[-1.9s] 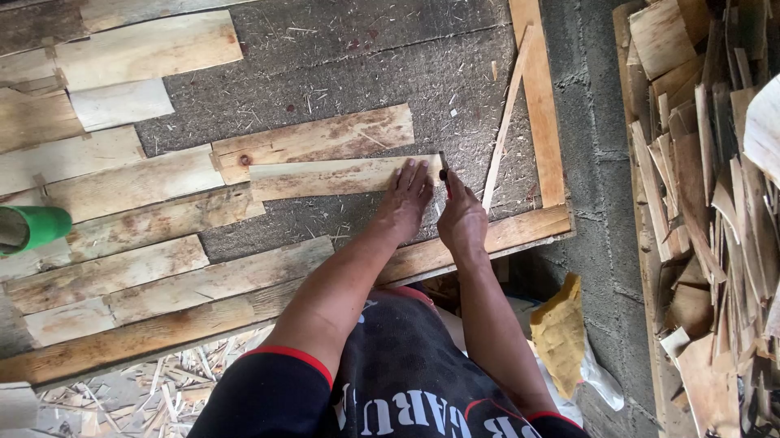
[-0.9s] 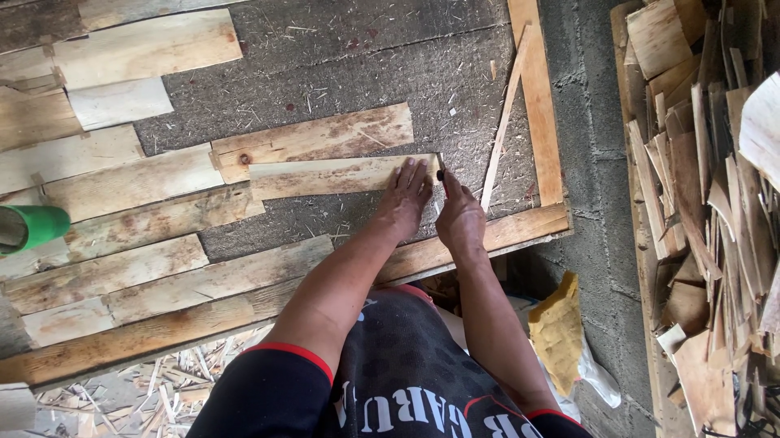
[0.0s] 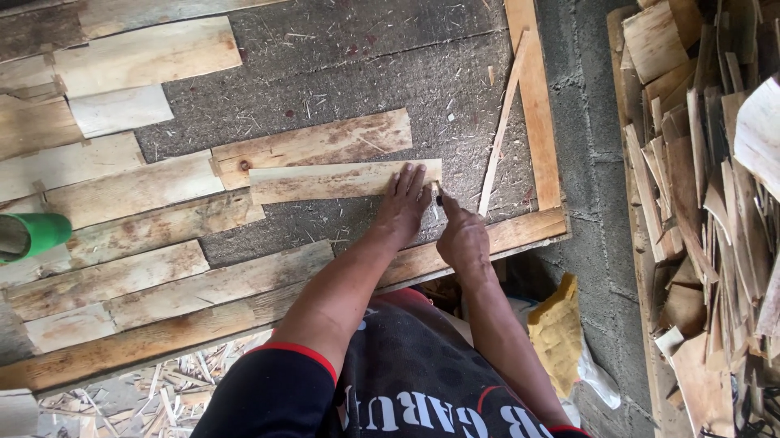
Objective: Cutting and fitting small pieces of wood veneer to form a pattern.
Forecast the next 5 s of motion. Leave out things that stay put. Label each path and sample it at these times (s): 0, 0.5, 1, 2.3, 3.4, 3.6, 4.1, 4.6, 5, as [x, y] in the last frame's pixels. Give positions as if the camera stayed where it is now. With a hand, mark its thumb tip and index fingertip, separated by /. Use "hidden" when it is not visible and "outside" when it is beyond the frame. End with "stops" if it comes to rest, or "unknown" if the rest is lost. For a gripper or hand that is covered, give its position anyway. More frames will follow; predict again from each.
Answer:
long pale wood veneer piece: [345, 181] [345, 181] [345, 181] [345, 181] [356, 229] [348, 237] [336, 249] [348, 264] [349, 262]
red utility knife: [442, 204] [454, 217] [445, 186] [464, 213] [474, 179] [466, 167] [470, 173] [459, 160] [465, 166]
long narrow wood strip: [502, 123] [502, 123] [502, 123] [502, 123] [457, 104] [487, 73] [472, 69] [493, 85] [460, 73]
left hand: [401, 208]/[431, 181] [403, 214]/[432, 183] [404, 215]/[433, 185] [406, 217]/[435, 185] [407, 199]/[410, 195] [406, 205]/[407, 198] [390, 207]/[393, 203] [380, 213]/[385, 210] [382, 214]/[383, 210]
right hand: [459, 223]/[448, 200] [459, 230]/[458, 203] [453, 205]/[453, 178] [470, 228]/[469, 200] [464, 186]/[468, 189] [454, 183]/[452, 196] [442, 186]/[441, 200] [446, 171]/[449, 193] [440, 176]/[437, 189]

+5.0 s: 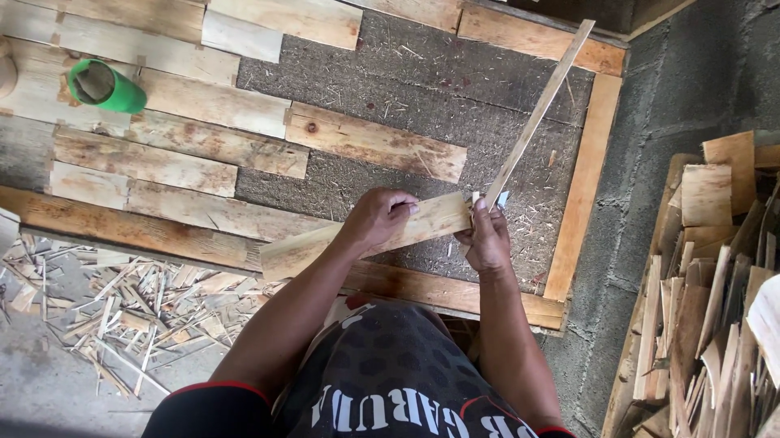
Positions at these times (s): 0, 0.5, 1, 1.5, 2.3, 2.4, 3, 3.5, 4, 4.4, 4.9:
long pale wood veneer piece: [366, 237] [379, 249] [386, 230] [381, 211] [381, 211] [381, 211] [395, 207] [376, 204] [327, 219] [332, 204] [349, 197]
red utility knife: [502, 203] [491, 217] [494, 212] [490, 227] stops
long narrow wood strip: [536, 122] [525, 144] [535, 166] [373, 140] hidden hidden hidden hidden hidden hidden hidden
left hand: [415, 209]/[416, 207] [416, 221]/[419, 219] [410, 189]/[408, 191] [398, 208]/[409, 215] [152, 306]/[177, 322] [150, 299]/[168, 319] [312, 251]/[305, 251] [308, 236]/[296, 224] [266, 208]/[268, 202] [248, 173]/[247, 164] [260, 202]/[263, 174]
right hand: [480, 199]/[472, 210] [482, 211]/[470, 207] [488, 220]/[479, 225] [398, 239]/[394, 243] [237, 311]/[223, 287] [262, 292]/[252, 265] [394, 217]/[430, 210] [394, 211]/[393, 216] [410, 217]/[410, 211] [431, 218]/[429, 215] [445, 212]/[446, 212]

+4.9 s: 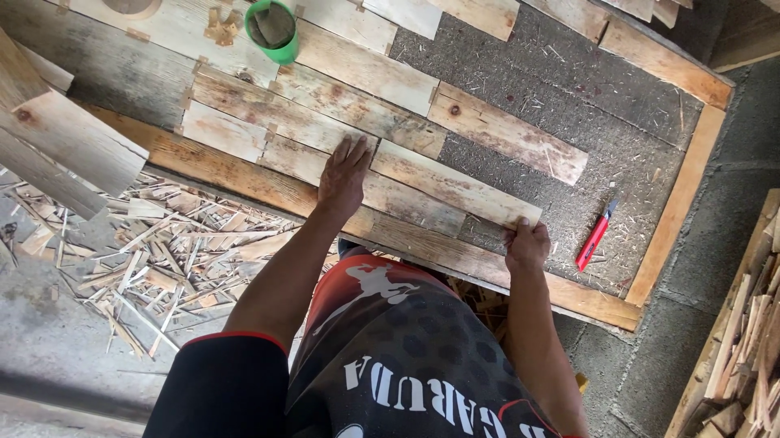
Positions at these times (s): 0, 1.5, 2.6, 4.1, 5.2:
long pale wood veneer piece: [456, 186] [456, 185] [453, 180] [441, 176] [437, 177]
left hand: [356, 176]/[369, 149] [363, 174]/[373, 154] [355, 177]/[375, 149] [356, 174]/[380, 148] [356, 157]/[353, 153]
right hand: [526, 217]/[524, 217] [522, 213]/[521, 212] [505, 213]/[525, 215] [441, 212]/[425, 180] [446, 216]/[427, 185]

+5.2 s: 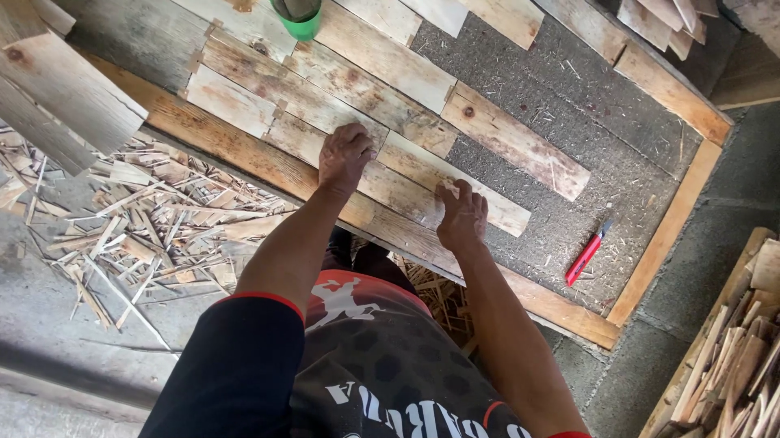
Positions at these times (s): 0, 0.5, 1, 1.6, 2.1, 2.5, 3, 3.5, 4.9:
red utility knife: [587, 254] [587, 254] [587, 254] [587, 254] [587, 254] [591, 248] [592, 248] [590, 249] [426, 102]
left hand: [372, 154]/[369, 148] [396, 180]/[387, 144] [425, 208]/[427, 181] [418, 200]/[426, 176] [418, 203]/[425, 184] [419, 202]/[422, 185] [412, 200]/[413, 193] [404, 179]/[396, 169] outside
right hand: [454, 223]/[439, 191] [453, 218]/[438, 189] [446, 217]/[435, 186] [493, 235]/[499, 205] [496, 238]/[505, 210] [571, 263]/[585, 260] [577, 249]/[582, 254] [571, 252]/[584, 260] [388, 127]/[397, 114]

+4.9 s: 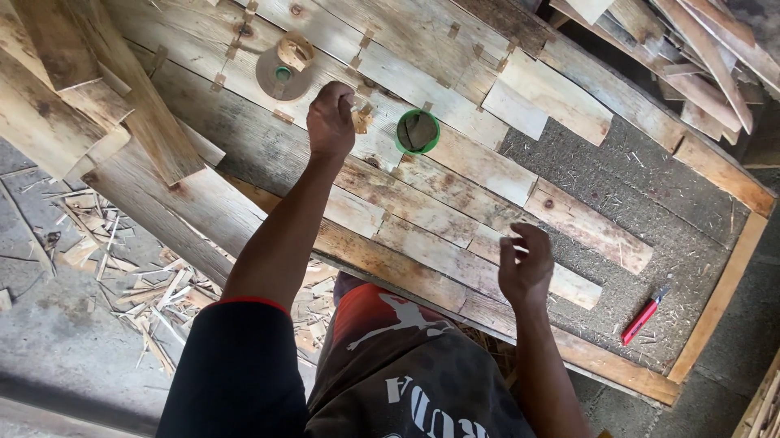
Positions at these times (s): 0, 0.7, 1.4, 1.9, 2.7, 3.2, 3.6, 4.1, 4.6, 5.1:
small piece of brown paper tape: [345, 107] [408, 172] [417, 141] [421, 145] [427, 145] [430, 146] [419, 139] [404, 129] [452, 202] [476, 223]
left hand: [347, 97]/[350, 94] [406, 163]/[408, 159] [403, 134]/[392, 124] [422, 143]/[400, 134] [404, 129]/[399, 125] [416, 135]/[412, 134] [418, 131]/[410, 132] [399, 127]/[398, 127] [453, 201]/[445, 200] [474, 219]/[468, 221]
right hand: [505, 239]/[513, 226] [413, 171]/[411, 171] [428, 145]/[426, 144] [426, 146]/[442, 150] [434, 148]/[448, 149] [435, 155]/[438, 145] [422, 181]/[423, 139] [427, 188]/[426, 140] [460, 206]/[459, 201] [482, 226]/[480, 229]

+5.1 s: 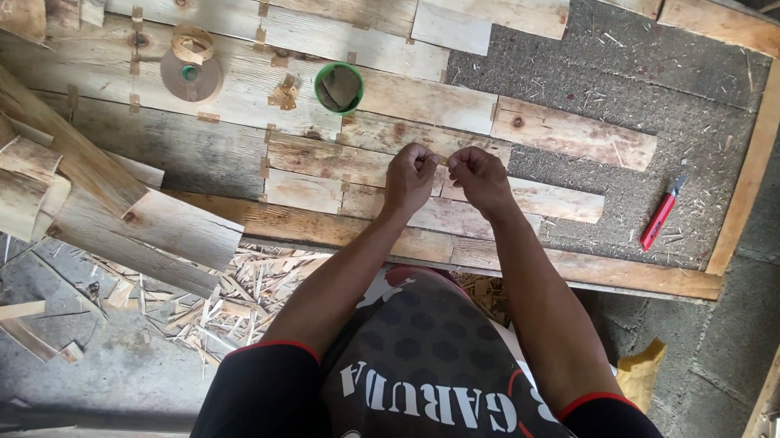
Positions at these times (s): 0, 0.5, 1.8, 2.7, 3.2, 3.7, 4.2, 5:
small piece of brown paper tape: [441, 159] [440, 204] [431, 200] stops
left hand: [436, 156]/[431, 160] [412, 208]/[418, 197] [406, 220]/[423, 196] [405, 219]/[423, 196] [417, 232]/[420, 196] [418, 230]/[420, 194] [416, 228]/[426, 196] [411, 215]/[414, 184]
right hand: [449, 161]/[449, 165] [451, 202]/[456, 206] [438, 199]/[449, 203] [434, 202]/[454, 200] [435, 203]/[453, 202] [440, 197]/[452, 199] [438, 195]/[454, 197] [458, 194]/[463, 192]

